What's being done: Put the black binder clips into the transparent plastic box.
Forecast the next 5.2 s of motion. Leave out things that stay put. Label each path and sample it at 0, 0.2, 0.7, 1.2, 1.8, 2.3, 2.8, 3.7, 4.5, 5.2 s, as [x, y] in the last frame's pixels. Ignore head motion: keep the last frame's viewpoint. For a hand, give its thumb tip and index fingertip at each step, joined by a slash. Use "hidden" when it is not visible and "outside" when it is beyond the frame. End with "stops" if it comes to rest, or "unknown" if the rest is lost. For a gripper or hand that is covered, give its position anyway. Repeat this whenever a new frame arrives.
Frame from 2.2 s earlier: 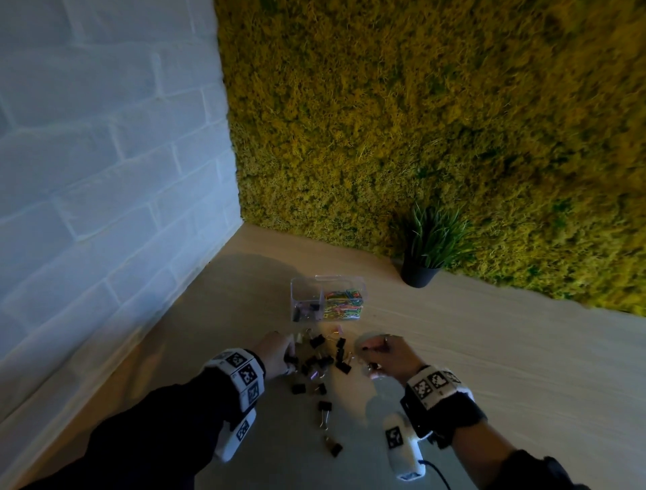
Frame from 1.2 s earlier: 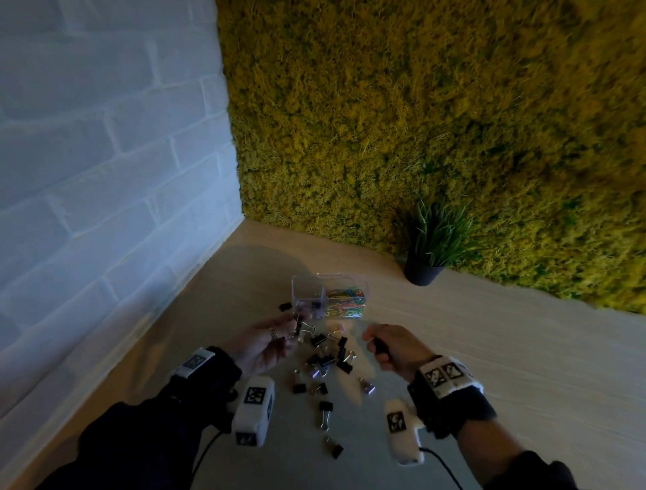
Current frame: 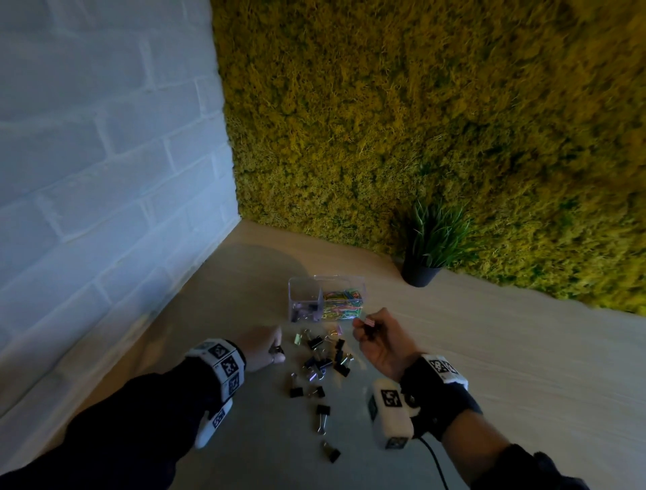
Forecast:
bunch of black binder clips: [369, 328] [370, 318] [372, 305] [355, 297] [318, 288] hidden hidden hidden hidden hidden
bunch of black binder clips: [276, 350] [268, 331] [293, 290] hidden hidden hidden hidden hidden hidden hidden
bunch of black binder clips: hidden hidden hidden hidden hidden [340, 357] [349, 368] [364, 354] [394, 333] hidden
bunch of black binder clips: hidden hidden hidden hidden hidden [313, 341] [305, 359] [298, 359] [292, 323] hidden
left hand: [283, 355]/[276, 349] [278, 324]/[273, 335] [299, 281]/[308, 279] [296, 267]/[302, 263] [304, 311]/[306, 283] [283, 317]/[284, 311] [290, 351]/[314, 338] [301, 360]/[304, 363] [293, 327]/[305, 321] [314, 374]/[313, 379]
right hand: [365, 318]/[362, 323] [356, 304]/[359, 308] [367, 289]/[364, 294] [359, 283]/[351, 283] [322, 274]/[303, 276] [342, 309]/[335, 326] [342, 383]/[337, 351] [358, 360]/[356, 355] [397, 343]/[396, 331] [357, 356]/[368, 365]

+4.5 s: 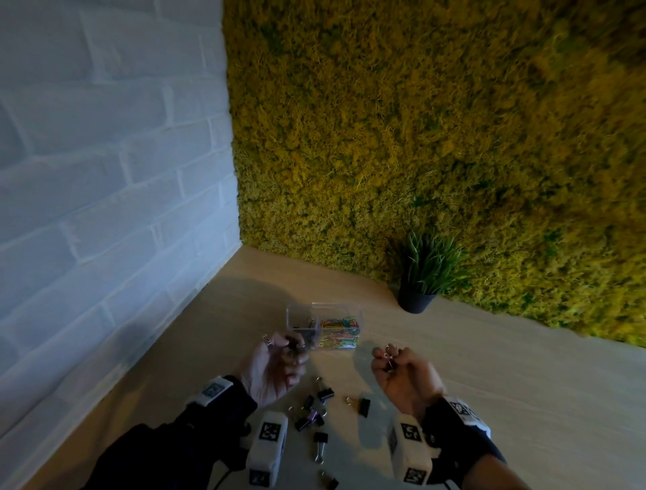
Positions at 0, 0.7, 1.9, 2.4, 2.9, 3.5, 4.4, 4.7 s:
bunch of black binder clips: [391, 357] hidden hidden hidden [348, 362] [375, 332] [334, 316] [299, 322]
bunch of black binder clips: [294, 345] hidden [253, 432] [248, 442] [261, 361] [301, 319] hidden hidden
left hand: [294, 349]/[305, 344] [312, 399]/[311, 404] [273, 421]/[282, 430] [262, 471]/[272, 452] [273, 342]/[267, 355] [306, 308]/[306, 307] [293, 293]/[302, 295] [292, 334]/[298, 297]
right hand: [394, 366]/[393, 355] [354, 381]/[365, 390] [310, 393]/[304, 402] [308, 410]/[307, 400] [327, 353]/[333, 360] [368, 315]/[373, 327] [340, 301]/[339, 303] [326, 294]/[327, 299]

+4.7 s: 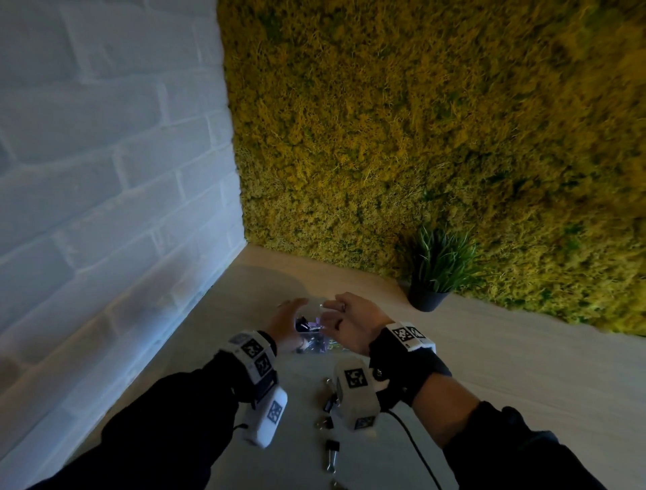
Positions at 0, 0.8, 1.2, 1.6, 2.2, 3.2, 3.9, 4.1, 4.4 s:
black binder clip: outside outside outside outside outside outside [341, 463] [366, 390] [378, 345]
black binder clip: [332, 448] [333, 446] [329, 427] [330, 419] [315, 410] [297, 387] [289, 347] [297, 322] [309, 316]
black binder clip: [330, 403] [348, 407] [348, 403] [364, 419] [364, 419] hidden hidden hidden hidden
left hand: [300, 338]/[305, 299] [349, 479]/[327, 397] [325, 427]/[338, 399] [326, 416]/[327, 405] [318, 418]/[325, 410] [300, 397]/[310, 389] [299, 342]/[306, 342] [302, 311]/[314, 306] [290, 297]/[297, 309]
right hand: [334, 296]/[335, 302] [343, 421]/[330, 392] [354, 416]/[346, 394] [368, 397]/[361, 396] [369, 372]/[374, 390] [354, 316]/[353, 337] [335, 477]/[341, 459] [353, 382]/[358, 389] [368, 328]/[374, 341]

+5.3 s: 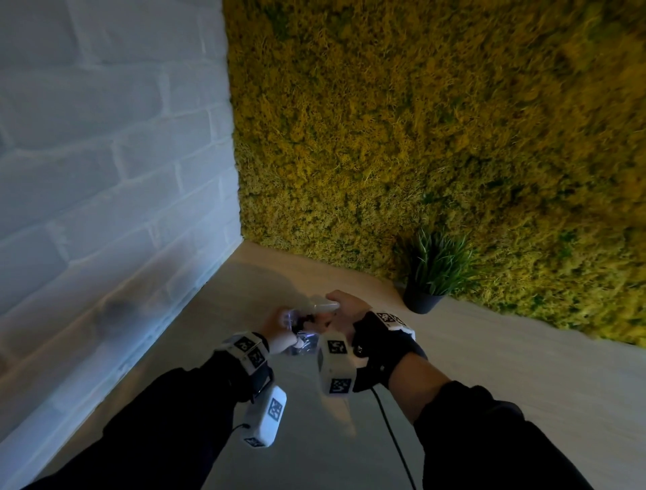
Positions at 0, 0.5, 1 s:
transparent plastic box: [315, 328] [322, 334] [326, 335]
left hand: [298, 346]/[305, 326] [300, 349]/[301, 317] [321, 336]/[315, 332]
right hand: [322, 301]/[307, 312] [343, 286]/[326, 291] [340, 336]/[350, 317]

